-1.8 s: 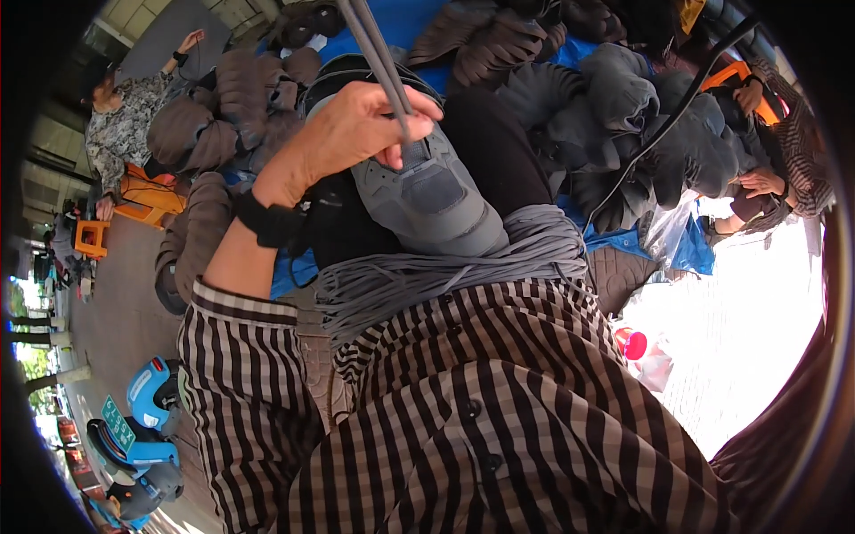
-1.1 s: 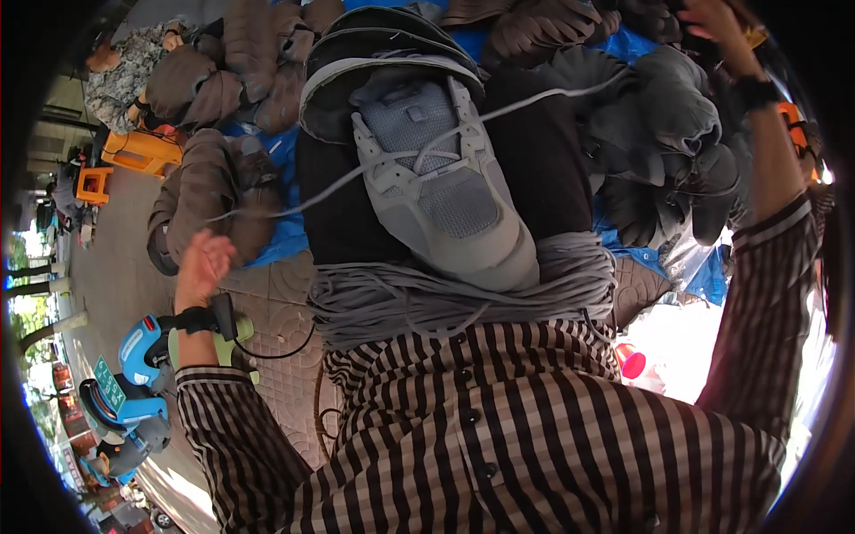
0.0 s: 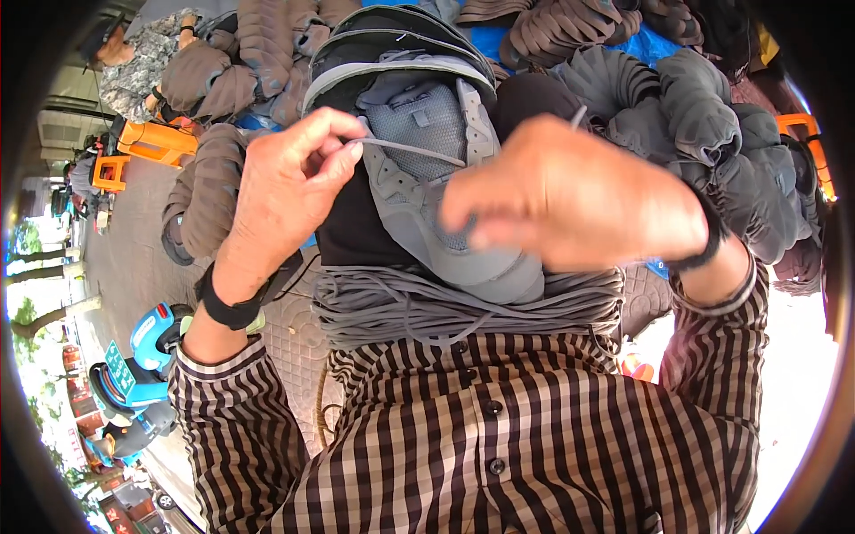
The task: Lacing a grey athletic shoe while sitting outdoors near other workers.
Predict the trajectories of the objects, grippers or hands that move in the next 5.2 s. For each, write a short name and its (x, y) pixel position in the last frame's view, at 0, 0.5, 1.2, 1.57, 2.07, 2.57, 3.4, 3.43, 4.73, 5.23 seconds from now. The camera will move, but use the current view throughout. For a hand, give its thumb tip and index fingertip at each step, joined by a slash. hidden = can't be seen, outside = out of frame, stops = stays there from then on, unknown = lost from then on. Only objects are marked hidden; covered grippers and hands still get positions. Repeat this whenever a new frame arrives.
grey shoelace: (421, 155) (426, 183) (444, 159) (437, 163) (440, 166) (434, 167) (445, 160) (445, 159) (449, 160) (442, 164)
left hand: (352, 155)/(353, 139) (385, 227)/(394, 212) (261, 228)/(266, 229) (274, 211)/(277, 194) (369, 196)/(374, 171) (310, 211)/(324, 186) (215, 291)/(212, 294) (215, 294)/(211, 297) (395, 159)/(393, 153) (393, 169)/(391, 164)
right hand: (486, 235)/(466, 218) (451, 101)/(434, 97) (662, 7)/(650, 10) (650, 101)/(652, 103) (519, 151)/(509, 136) (550, 146)/(548, 138) (771, 171)/(769, 162) (775, 176)/(773, 168) (492, 139)/(500, 139) (498, 144)/(494, 135)

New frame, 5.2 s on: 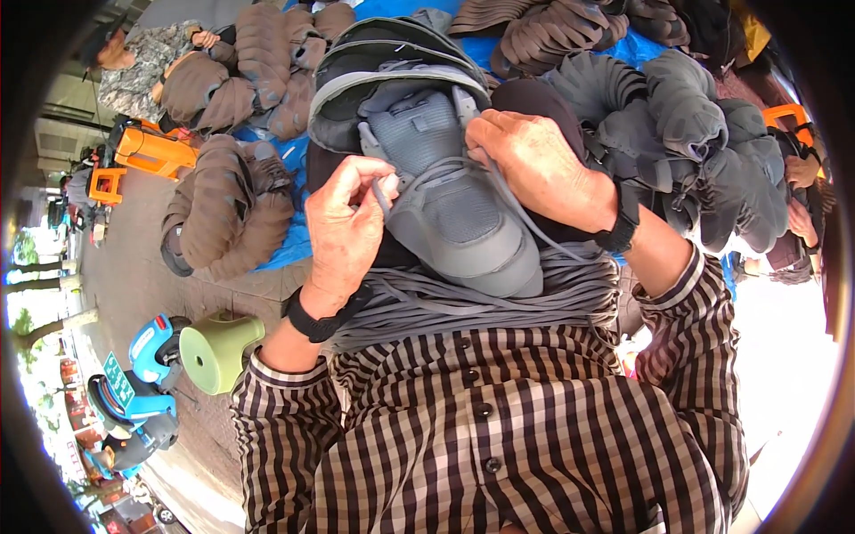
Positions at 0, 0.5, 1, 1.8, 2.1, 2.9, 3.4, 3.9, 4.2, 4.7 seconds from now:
grey shoelace: (436, 174) (443, 171) (433, 181) (379, 176) (364, 173) hidden hidden (428, 176) (428, 173) (467, 189)
grey athletic shoe upper: (452, 192) (451, 194) (448, 196) (437, 209) (430, 204) (406, 185) (440, 203) (472, 207) (483, 220) (473, 218)
left hand: (390, 180)/(388, 174) (399, 184)/(399, 169) (399, 195)/(393, 174) (377, 194)/(381, 186) (366, 190)/(371, 179) (377, 158)/(376, 165) (393, 141)/(385, 153) (585, 462)/(596, 440) (249, 6)/(281, 25) unknown
right hand: (489, 152)/(485, 144) (479, 156)/(484, 148) (484, 159)/(475, 151) (437, 165)/(430, 152) (418, 157)/(409, 145) (314, 147)/(319, 142) (390, 142)/(397, 135) (439, 123)/(441, 122) (450, 131)/(460, 149) (337, 385)/(321, 372)

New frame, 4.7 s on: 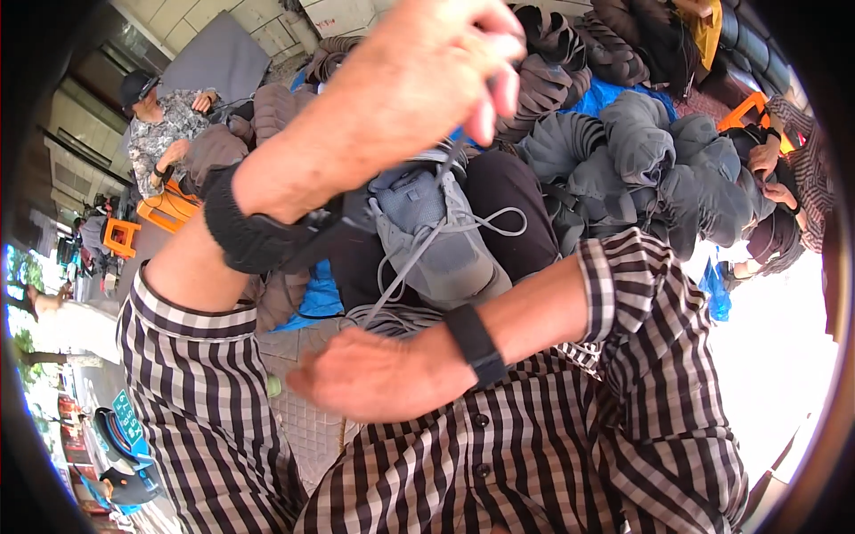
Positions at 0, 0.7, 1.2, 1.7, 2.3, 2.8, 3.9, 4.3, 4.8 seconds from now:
left hand: (511, 38)/(508, 57) (445, 112)/(446, 95) (425, 246)/(410, 236) (407, 218)/(400, 220) (353, 252)/(343, 252) (284, 280)/(276, 280) (388, 240)/(389, 234) (380, 232)/(391, 219) (402, 267)/(410, 252)
right hand: (346, 385)/(334, 372) (359, 402)/(343, 398) (482, 239)/(465, 220) (474, 192)/(482, 202) (471, 209)/(470, 215) (452, 222)/(447, 219) (449, 205)/(451, 197) (470, 199)/(466, 190) (505, 181)/(508, 173)

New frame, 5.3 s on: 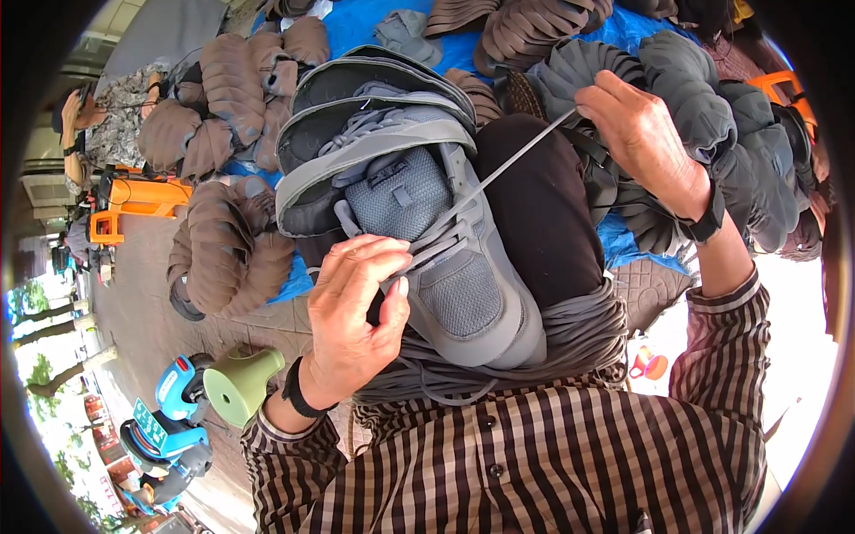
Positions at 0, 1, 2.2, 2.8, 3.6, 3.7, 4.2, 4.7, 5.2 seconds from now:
grey shoelace: (434, 240) (420, 247) (426, 237) (425, 234) (419, 223) (420, 220) (420, 209) (420, 231) (425, 245)
grey athletic shoe upper: (448, 259) (435, 276) stops
left hand: (396, 280)/(402, 259) (373, 277)/(363, 268) (340, 275)/(345, 257) (336, 274)/(333, 252) (217, 319)/(215, 318) (213, 328)/(212, 327) (225, 341)/(224, 336) (286, 290)/(290, 283) (355, 259)/(355, 249)
right hand: (590, 114)/(589, 105) (510, 176)/(495, 156) (517, 170)/(512, 166) (528, 162)/(526, 156) (715, 103)/(714, 99) (730, 110)/(728, 106) (691, 162)/(684, 148) (471, 177)/(468, 172) (485, 209)/(478, 201)

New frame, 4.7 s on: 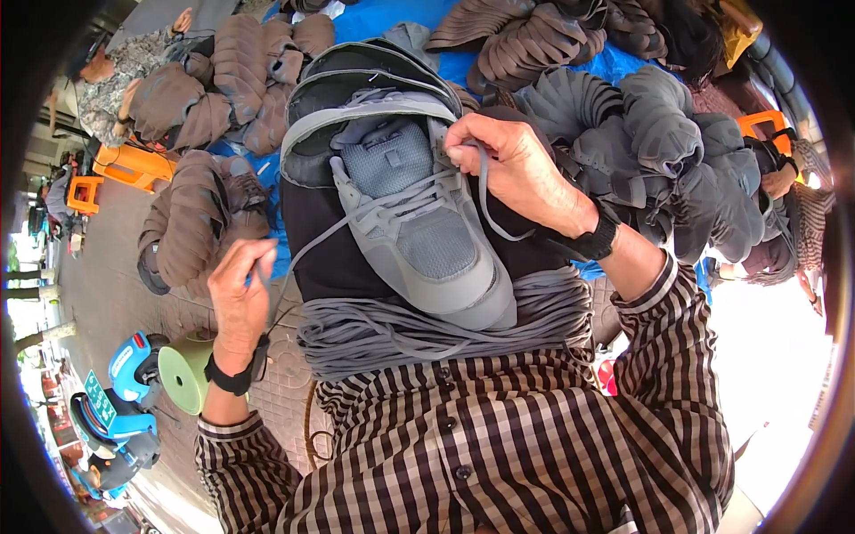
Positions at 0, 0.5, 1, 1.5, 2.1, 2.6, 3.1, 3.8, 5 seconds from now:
grey shoelace: (406, 202) (411, 212) (411, 218) (419, 220) (421, 221) (419, 218) (423, 217) (421, 216) (414, 214)
grey athletic shoe upper: (422, 224) (427, 228) (423, 232) (422, 234) (426, 234) (429, 233) (433, 234) (432, 237) (434, 248)
left hand: (264, 250)/(269, 243) (342, 218)/(342, 210) (348, 235)/(351, 224) (370, 236)/(370, 227) (373, 223)/(375, 201) (367, 226)/(380, 200) (353, 239)/(363, 213) (360, 240)/(363, 215) (399, 191)/(376, 185)
right hand: (460, 156)/(458, 151) (469, 186)/(464, 178) (474, 185)/(460, 174) (474, 182)/(457, 166) (474, 187)/(446, 168) (464, 184)/(443, 172) (478, 180)/(477, 172) (477, 188)/(471, 172) (435, 177)/(440, 168)

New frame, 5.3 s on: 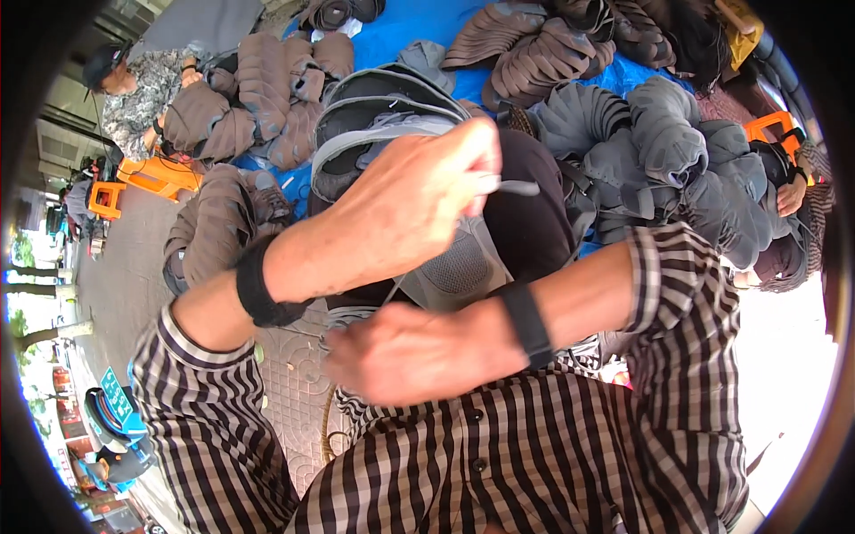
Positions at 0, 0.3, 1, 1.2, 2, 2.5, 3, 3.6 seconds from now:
grey shoelace: (414, 264) (401, 263) (432, 213) (430, 212) (419, 215) (415, 213) (419, 215) (432, 214)
grey athletic shoe upper: (454, 254) (454, 254) (442, 237) (441, 239) (436, 240) (441, 241) stops
left hand: (488, 175)/(474, 181) (756, 81)/(737, 75) (403, 279)/(391, 270) (384, 265)/(381, 267) (332, 266)/(337, 279) (224, 274)/(236, 287) (364, 280)/(359, 255) (401, 252)/(384, 243)
right hand: (377, 366)/(366, 359) (287, 429)/(289, 423) (498, 213)/(487, 201) (482, 178)/(485, 173) (467, 172)/(475, 166) (466, 205)/(484, 203) (452, 180)/(450, 168) (483, 159)/(493, 151)

